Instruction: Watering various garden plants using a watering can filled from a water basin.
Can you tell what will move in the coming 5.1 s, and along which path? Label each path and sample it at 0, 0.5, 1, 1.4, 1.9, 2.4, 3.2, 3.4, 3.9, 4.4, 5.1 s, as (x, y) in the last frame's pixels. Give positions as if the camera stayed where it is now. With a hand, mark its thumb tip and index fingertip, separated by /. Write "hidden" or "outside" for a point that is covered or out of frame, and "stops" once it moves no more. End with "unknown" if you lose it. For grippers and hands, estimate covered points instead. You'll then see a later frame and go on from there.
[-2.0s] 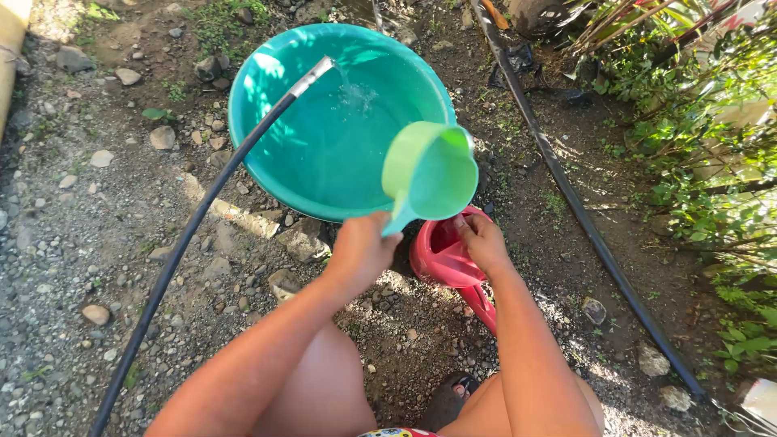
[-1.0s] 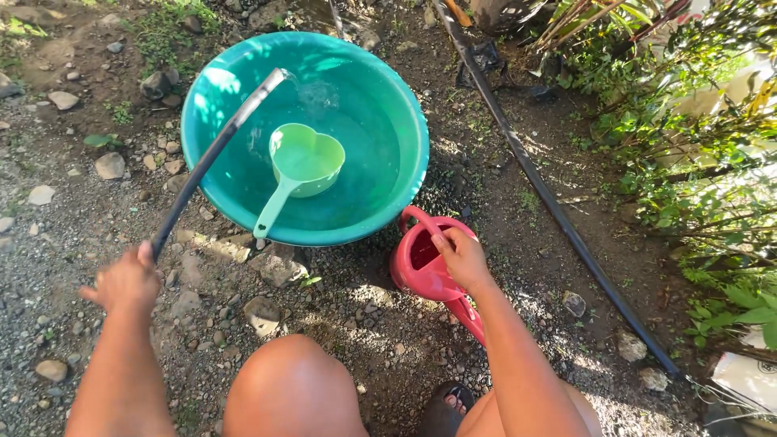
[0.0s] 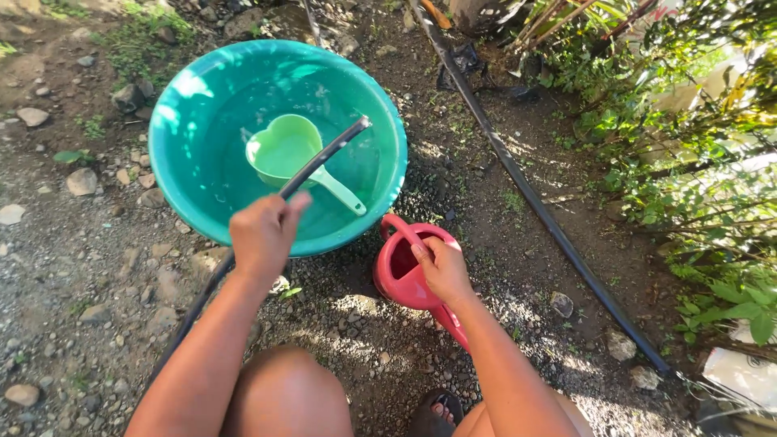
light green heart-shaped water dipper: (289, 153) (289, 153) (274, 136) (278, 106) (280, 91) (269, 124) (359, 252) (367, 256) (377, 241) (392, 240) (236, 128)
black garden hose: (245, 245) (225, 283) stops
left hand: (300, 197)/(286, 211) (253, 153)/(243, 150) (258, 156)/(262, 172) (262, 139)/(236, 134) (270, 159)/(262, 156) (262, 164)/(259, 173) (311, 306)/(305, 317) (323, 314)/(311, 314) (329, 313)/(311, 312) (326, 331)/(326, 320) (225, 180)/(221, 182)
right hand: (414, 247)/(417, 246) (416, 249)/(418, 249) (415, 251)/(419, 251) (403, 248)/(406, 222) (410, 246)/(412, 229) (412, 246)/(412, 229) (424, 234)/(417, 227) (427, 235)/(420, 227) (424, 237)/(413, 235) (421, 238)/(415, 236) (411, 243)/(412, 231)

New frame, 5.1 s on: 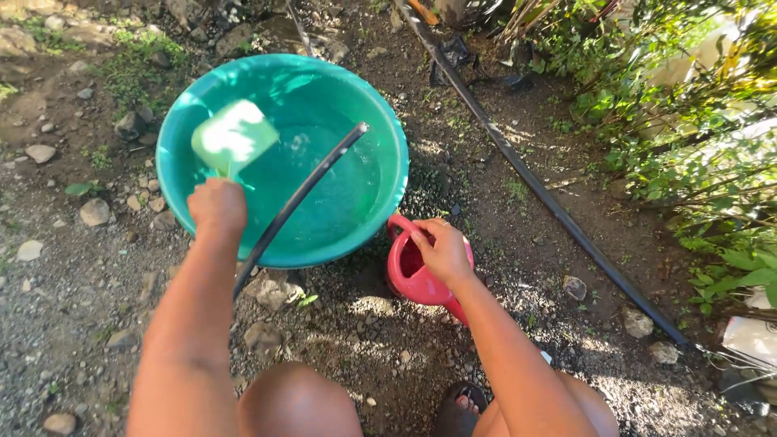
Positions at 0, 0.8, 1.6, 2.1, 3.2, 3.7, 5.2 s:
light green heart-shaped water dipper: (234, 138) (272, 130) (352, 202) (375, 192) (264, 178) (286, 132) (271, 106)
left hand: (228, 190)/(224, 193) (249, 217)/(250, 217) (328, 293)/(313, 286) (339, 298)/(325, 293) (255, 213)/(247, 212) (261, 227)/(252, 213) (282, 196)/(274, 172)
right hand: (414, 235)/(414, 223) (409, 237)/(415, 230) (412, 232)/(416, 231) (419, 235)/(415, 229) (429, 231)/(428, 234) (408, 239)/(414, 231) (412, 234)/(419, 227)

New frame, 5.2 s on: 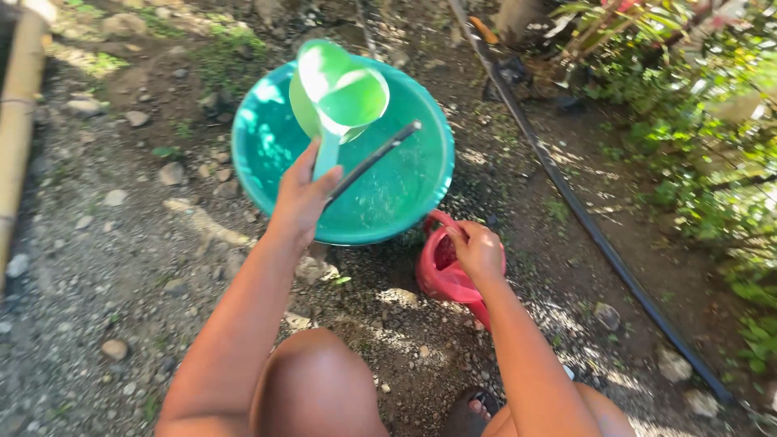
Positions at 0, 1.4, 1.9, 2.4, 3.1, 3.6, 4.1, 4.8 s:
light green heart-shaped water dipper: (336, 96) (345, 116) stops
red plastic watering can: (452, 268) (435, 313) (447, 321) (452, 328) (459, 327) (429, 373) outside hidden
left hand: (339, 169)/(335, 148) (457, 335)/(456, 321) (451, 277)/(444, 274) (484, 338)/(467, 324) (507, 372)/(476, 369) unknown
right hand: (448, 229)/(456, 224) (461, 317)/(459, 316) (457, 340)/(466, 332) (442, 356)/(446, 353) unknown

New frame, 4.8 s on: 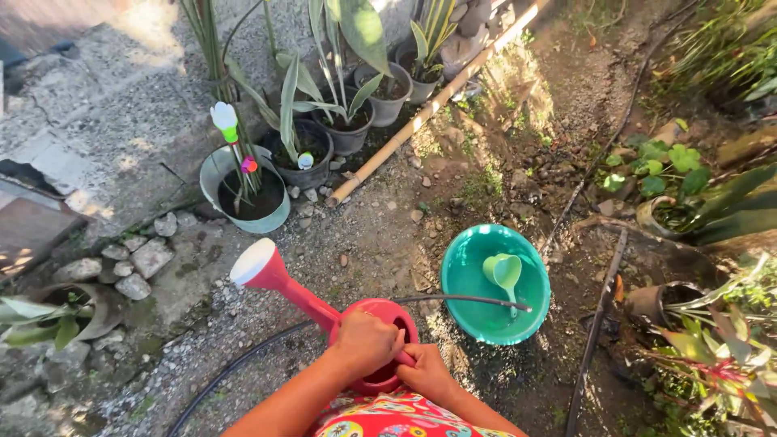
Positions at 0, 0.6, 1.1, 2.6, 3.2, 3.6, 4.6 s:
red plastic watering can: (371, 344) (427, 251) (478, 189) (511, 76) (545, 69) (536, 66) (539, 67)
left hand: (403, 335)/(383, 343) (454, 244)/(436, 251) (504, 183)/(487, 186) (524, 66)/(511, 72) (556, 52)/(544, 62) (550, 45)/(534, 58) (546, 45)/(533, 68)
right hand: (403, 369)/(399, 371) (447, 279)/(444, 277) (488, 214)/(485, 212) (519, 65)/(516, 73) (553, 54)/(549, 56) (545, 51)/(542, 53) (545, 58)/(538, 61)

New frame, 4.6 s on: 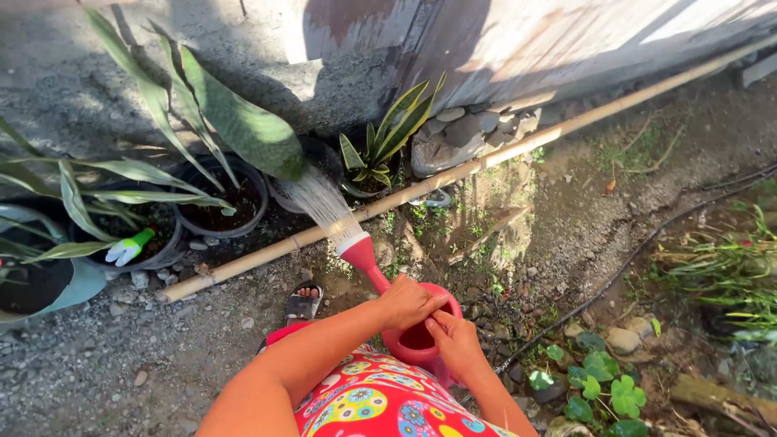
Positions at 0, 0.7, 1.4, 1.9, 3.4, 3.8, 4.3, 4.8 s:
red plastic watering can: (419, 327) (413, 324) (416, 332) (386, 330) (385, 302) (412, 294) (359, 289) (274, 302)
left hand: (443, 300)/(418, 315) (434, 282)/(414, 303) (435, 294)/(412, 313) (399, 288)/(383, 309) (407, 260)/(387, 281) (412, 259)/(408, 261) (353, 279)/(341, 256) (268, 283)/(254, 265)
right hand: (429, 322)/(425, 315) (422, 308)/(419, 303) (422, 316)/(421, 314) (391, 316)/(388, 311) (396, 287)/(392, 285) (415, 277)/(406, 265) (360, 275)/(353, 260) (268, 284)/(263, 269)

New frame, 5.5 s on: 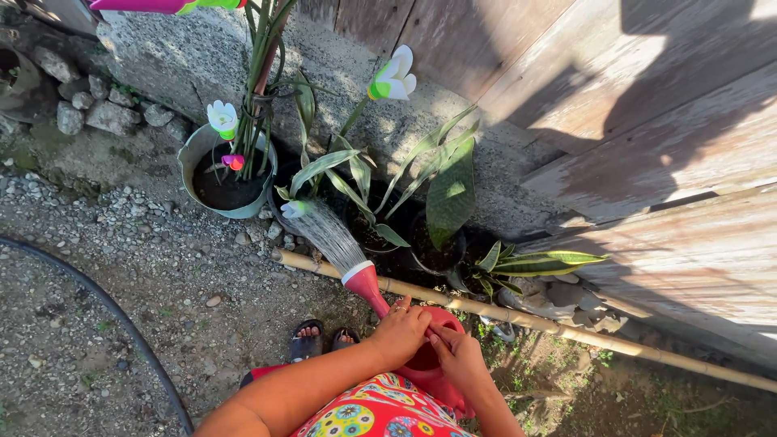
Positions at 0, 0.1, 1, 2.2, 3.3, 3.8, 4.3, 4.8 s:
red plastic watering can: (425, 351) (429, 350) (433, 332) (427, 332) (102, 210) (9, 108) (10, 74) outside
left hand: (425, 338)/(426, 318) (428, 336)/(430, 315) (431, 311)/(430, 295) (435, 310)/(437, 298) (103, 177)/(94, 146) outside outside outside
right hand: (432, 338)/(433, 323) (436, 336)/(436, 321) (440, 313)/(437, 296) (444, 315)/(439, 301) (129, 179)/(133, 161) outside outside outside

